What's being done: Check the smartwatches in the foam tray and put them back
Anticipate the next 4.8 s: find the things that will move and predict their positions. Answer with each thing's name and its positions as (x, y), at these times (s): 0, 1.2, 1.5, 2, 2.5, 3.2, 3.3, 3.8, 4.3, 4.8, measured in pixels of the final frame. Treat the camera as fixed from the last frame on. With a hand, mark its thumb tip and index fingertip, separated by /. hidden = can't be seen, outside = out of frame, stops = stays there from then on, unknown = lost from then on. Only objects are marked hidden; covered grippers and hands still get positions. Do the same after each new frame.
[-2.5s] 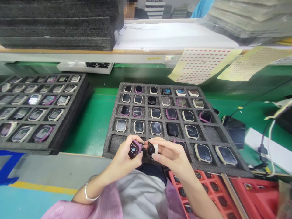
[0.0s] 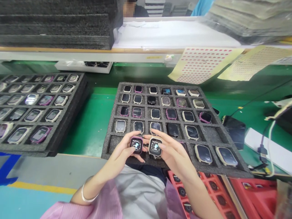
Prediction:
purple smartwatch: (136, 145) (125, 145) (123, 146) (123, 146) (119, 143) (114, 146) stops
cream smartwatch: (156, 147) (138, 143) (140, 151) stops
cream smartwatch: hidden hidden (157, 149) (157, 149) (157, 149) (157, 149) (157, 149) (165, 155) (174, 151) (170, 154)
purple smartwatch: (183, 147) (183, 147) (183, 147) (183, 147) (183, 147) (178, 154) (184, 155) (214, 151) (207, 159) (198, 156)
left hand: (135, 146)/(140, 132) (125, 145)/(129, 134) (123, 144)/(126, 135) (123, 144)/(127, 135) (121, 149)/(117, 126) (153, 155)/(150, 146) (156, 152)/(153, 144) (171, 160)/(168, 154) (189, 154)/(180, 140) (180, 159)/(177, 142)
right hand: (159, 143)/(151, 129) (139, 151)/(130, 137) (150, 149)/(146, 134) (168, 154)/(163, 141) (183, 153)/(179, 142) (177, 155)/(176, 142) (182, 158)/(179, 153) (225, 159)/(210, 136) (212, 163)/(200, 142) (200, 163)/(195, 143)

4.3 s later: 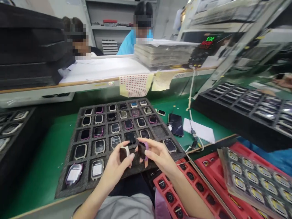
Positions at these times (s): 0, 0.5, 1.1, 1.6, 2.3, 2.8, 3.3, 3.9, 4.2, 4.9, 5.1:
cream smartwatch: (124, 153) (124, 157) (124, 160) (124, 160) (123, 160) (121, 158) (122, 157) (123, 158) stops
purple smartwatch: (143, 150) (135, 148) (133, 149) (133, 149) (134, 149) (134, 150) (135, 147) (138, 145) (139, 146) (134, 150) (133, 149)
left hand: (132, 150)/(129, 142) (131, 158)/(128, 145) (130, 162)/(131, 148) (130, 162)/(130, 149) (130, 161)/(130, 149) (129, 158)/(127, 148) (130, 157)/(126, 145) (122, 157)/(125, 145) (123, 158)/(125, 146) (131, 159)/(129, 146) (130, 161)/(128, 146)
right hand: (144, 151)/(137, 138) (140, 154)/(135, 140) (137, 157)/(134, 144) (137, 157)/(133, 143) (138, 157)/(133, 144) (138, 157)/(134, 144) (141, 151)/(135, 137) (143, 147)/(138, 135) (142, 146)/(138, 136) (139, 161)/(135, 146) (139, 158)/(135, 145)

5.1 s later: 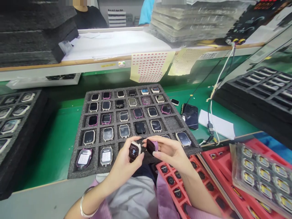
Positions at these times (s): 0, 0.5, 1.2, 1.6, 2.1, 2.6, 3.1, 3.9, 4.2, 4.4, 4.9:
cream smartwatch: (135, 151) (134, 153) (134, 154) (134, 152) (134, 153) (134, 148) (136, 149) (137, 151) (137, 151) (135, 148) (126, 149)
purple smartwatch: (152, 147) (152, 149) (151, 150) (151, 150) (151, 149) (153, 141) (155, 143) (155, 144) (154, 143) stops
left hand: (141, 153)/(140, 138) (141, 155)/(141, 140) (140, 156)/(141, 142) (140, 155)/(140, 140) (140, 155)/(139, 141) (137, 149)/(136, 133) (134, 149)/(137, 135) (141, 150)/(140, 138) (140, 150)/(139, 136) (141, 157)/(134, 135) (92, 136)/(89, 136)
right hand: (154, 154)/(150, 138) (153, 156)/(149, 142) (152, 157)/(147, 143) (152, 157)/(146, 143) (152, 157)/(147, 143) (157, 141)/(151, 125) (157, 141)/(152, 128) (157, 142)/(152, 128) (156, 142)/(153, 127) (157, 143)/(154, 125) (154, 144)/(150, 129)

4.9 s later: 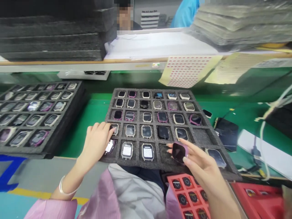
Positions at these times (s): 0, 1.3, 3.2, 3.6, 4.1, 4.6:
purple smartwatch: (179, 152) (163, 147) (162, 146) (161, 146) (161, 149) (155, 151)
cream smartwatch: (114, 129) (133, 143) (128, 141) (135, 142) (138, 145) (137, 147)
left hand: (117, 130)/(113, 129) (140, 146)/(139, 131) (137, 144)/(136, 129) (140, 148)/(137, 129) (138, 144)/(142, 135) (144, 150)/(144, 137)
right hand: (181, 155)/(177, 138) (165, 147)/(160, 135) (163, 148)/(159, 136) (166, 143)/(158, 131) (163, 146)/(158, 132) (159, 155)/(153, 139)

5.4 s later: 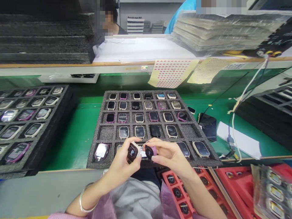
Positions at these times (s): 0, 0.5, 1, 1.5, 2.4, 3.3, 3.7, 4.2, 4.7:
left hand: (139, 154)/(140, 140) (138, 155)/(139, 140) (138, 154)/(138, 139) (136, 152)/(136, 137) (134, 147)/(138, 136) (140, 154)/(139, 139) (140, 153)/(139, 140) (140, 155)/(140, 142) (139, 156)/(139, 142)
right hand: (153, 159)/(147, 144) (152, 159)/(147, 144) (151, 157)/(146, 143) (152, 157)/(147, 143) (154, 145)/(149, 132) (154, 156)/(149, 142) (155, 158)/(150, 144) (154, 158)/(148, 144) (153, 158)/(148, 143)

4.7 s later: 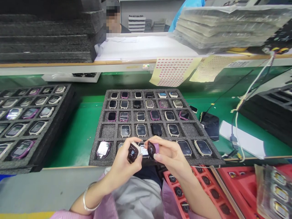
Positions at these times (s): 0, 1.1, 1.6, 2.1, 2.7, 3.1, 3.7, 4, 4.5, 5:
purple smartwatch: (153, 150) (153, 152) (156, 155) (154, 148) (156, 147) (156, 147) (155, 153) (154, 153) stops
left hand: (140, 154)/(140, 141) (139, 154)/(138, 141) (138, 155)/(138, 142) (140, 152)/(137, 134) (136, 148)/(140, 135) (140, 151)/(139, 136) (140, 157)/(139, 144) (141, 156)/(140, 144) (142, 156)/(141, 144) (141, 158)/(142, 146)
right hand: (155, 156)/(150, 141) (153, 159)/(149, 142) (157, 163)/(152, 145) (156, 150)/(150, 135) (159, 144)/(153, 130) (158, 145)/(154, 129) (156, 160)/(153, 142) (156, 159)/(152, 144) (156, 162)/(152, 145) (155, 163)/(151, 146)

